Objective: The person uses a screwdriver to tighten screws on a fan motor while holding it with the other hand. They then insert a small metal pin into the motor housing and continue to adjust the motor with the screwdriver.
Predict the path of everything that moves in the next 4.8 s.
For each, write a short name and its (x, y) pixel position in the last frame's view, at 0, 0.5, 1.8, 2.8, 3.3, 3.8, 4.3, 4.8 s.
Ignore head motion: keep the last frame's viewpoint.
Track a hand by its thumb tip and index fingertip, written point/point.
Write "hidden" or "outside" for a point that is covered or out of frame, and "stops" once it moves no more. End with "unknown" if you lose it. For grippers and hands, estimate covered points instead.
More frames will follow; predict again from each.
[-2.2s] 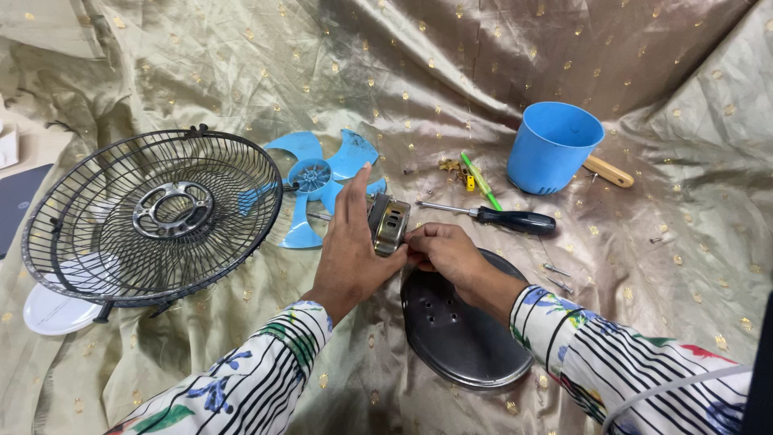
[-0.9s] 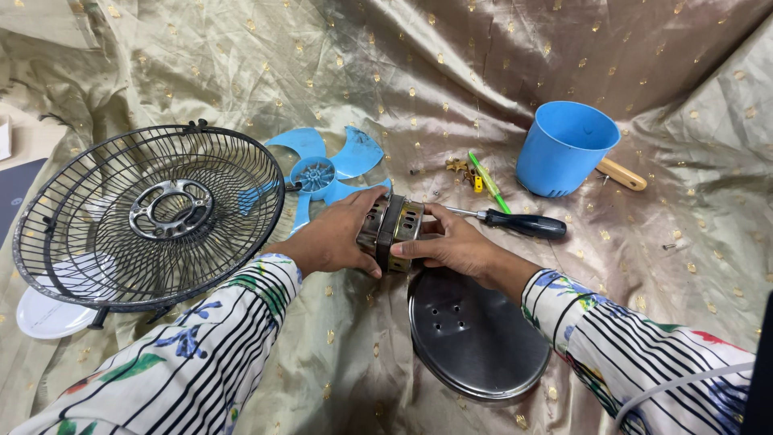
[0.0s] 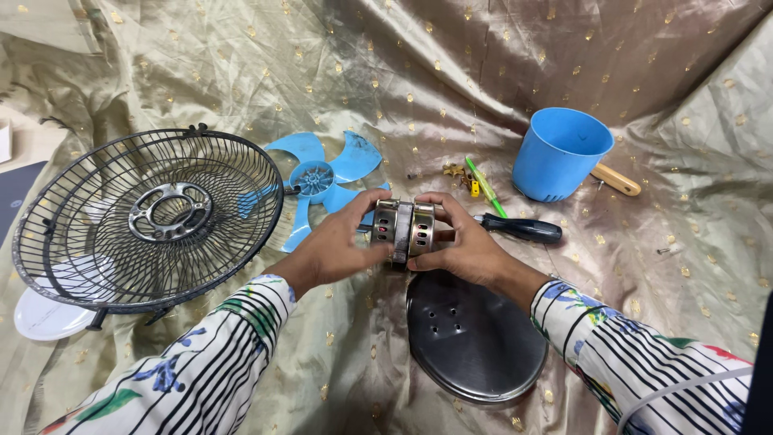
metal fan motor: (401, 232) (395, 235) (397, 235) (395, 235) (399, 231) (390, 213) (399, 222) (380, 220)
black-handled screwdriver: (493, 222) (493, 222) (493, 222) (493, 222) (493, 222) (485, 212) (491, 228) (475, 229)
left hand: (389, 253)/(387, 197) (384, 207)/(387, 202) (392, 204)/(389, 202) (369, 190)/(378, 201) (435, 256)/(371, 199) (387, 249)/(373, 187) (414, 250)/(387, 195) (388, 228)/(358, 188)
right hand: (414, 268)/(415, 202) (421, 215)/(422, 205) (417, 215)/(418, 210) (415, 216)/(417, 212) (433, 229)/(419, 202) (474, 220)/(474, 198) (500, 244)/(506, 223) (474, 245)/(474, 243)

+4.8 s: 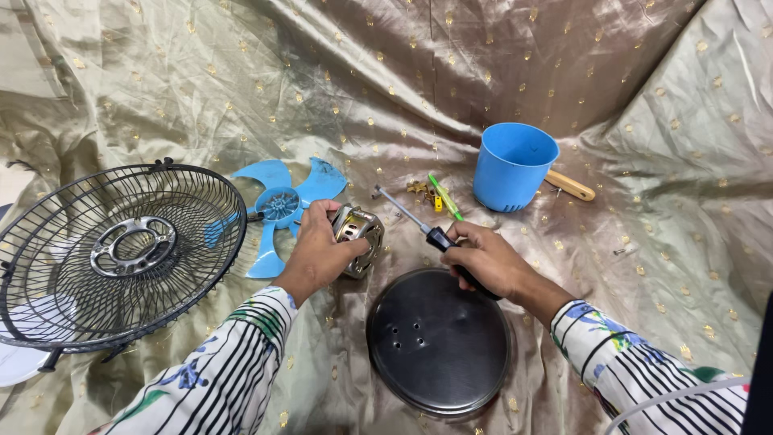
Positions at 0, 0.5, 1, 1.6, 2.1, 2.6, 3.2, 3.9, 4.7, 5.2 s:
black-handled screwdriver: (440, 240) (442, 259) (443, 266) (443, 268) (444, 267) (444, 264) (445, 265) (445, 269) (450, 266) (449, 272)
left hand: (363, 245)/(333, 208) (361, 248)/(329, 209) (368, 253)/(338, 208) (370, 251)/(340, 207) (371, 255)/(340, 208) (373, 255)/(339, 208) (373, 257)/(342, 209) (373, 258)/(345, 206) (375, 263)/(347, 210) (375, 266)/(353, 210)
right hand: (445, 257)/(445, 255) (452, 271)/(450, 272) (456, 276)/(453, 278) (454, 275)/(452, 285) (445, 270)/(451, 283) (443, 286)/(461, 266) (443, 282)/(458, 261) (438, 278)/(454, 269) (439, 280)/(456, 266) (435, 283)/(453, 276)

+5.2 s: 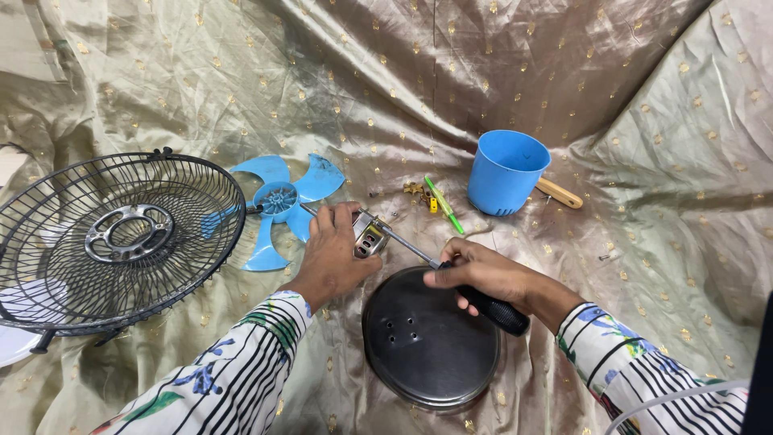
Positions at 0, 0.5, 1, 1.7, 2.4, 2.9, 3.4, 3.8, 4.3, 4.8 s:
right hand: (433, 281)/(450, 275) (440, 260)/(435, 283) (438, 266)/(446, 277) (441, 255)/(442, 276) (438, 265)/(450, 277) (438, 277)/(456, 265) (437, 260)/(445, 267) (439, 257)/(454, 270) (437, 277)/(458, 267) (437, 252)/(445, 270)

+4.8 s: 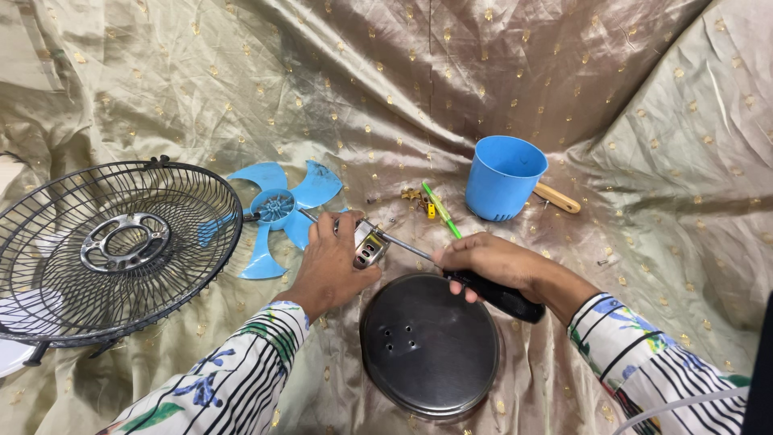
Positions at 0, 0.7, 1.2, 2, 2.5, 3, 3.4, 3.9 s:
right hand: (436, 257)/(444, 276) (435, 254)/(438, 282) (431, 263)/(449, 275) (429, 252)/(447, 268) (425, 267)/(444, 270) (425, 282)/(440, 259) (427, 248)/(437, 277) (427, 267)/(445, 266)

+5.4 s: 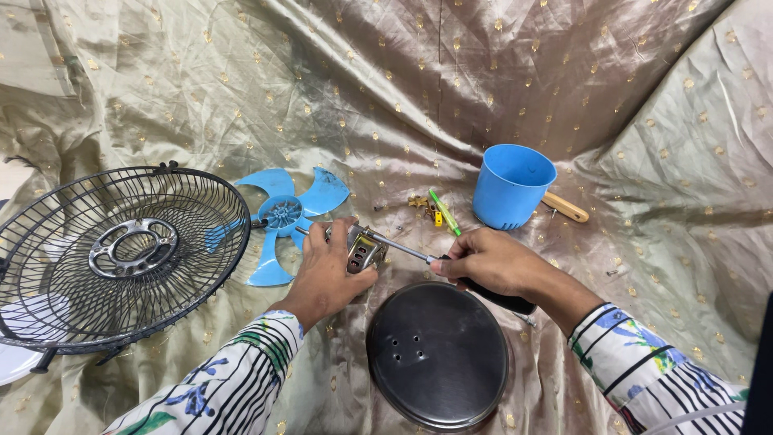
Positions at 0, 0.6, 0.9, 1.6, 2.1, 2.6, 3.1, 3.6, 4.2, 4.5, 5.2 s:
right hand: (434, 268)/(458, 278) (431, 283)/(456, 273) (433, 257)/(450, 278) (433, 258)/(450, 282) (436, 283)/(458, 270) (433, 294)/(449, 264) (430, 267)/(441, 285) (432, 290)/(452, 271) (424, 289)/(446, 270) (425, 282)/(451, 277) (429, 285)/(454, 270)

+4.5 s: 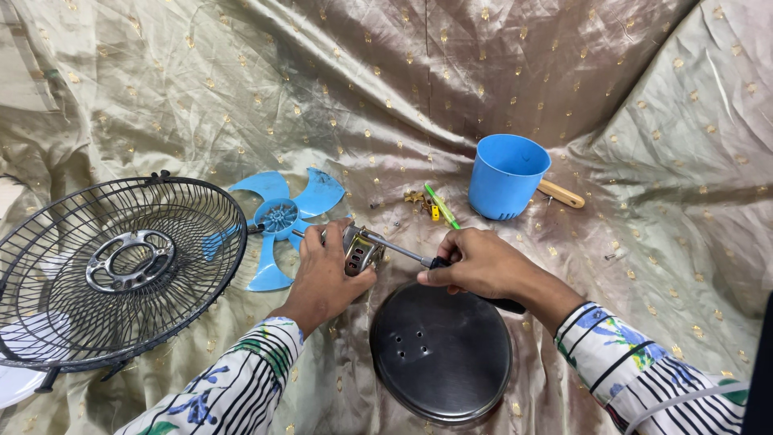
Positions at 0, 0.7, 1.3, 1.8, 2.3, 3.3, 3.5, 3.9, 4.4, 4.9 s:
right hand: (422, 280)/(448, 273) (426, 283)/(450, 267) (428, 285)/(445, 258) (422, 276)/(440, 264) (423, 259)/(430, 276) (419, 284)/(443, 264) (420, 285)/(447, 269) (422, 254)/(433, 273) (421, 262)/(441, 279) (421, 284)/(441, 277)

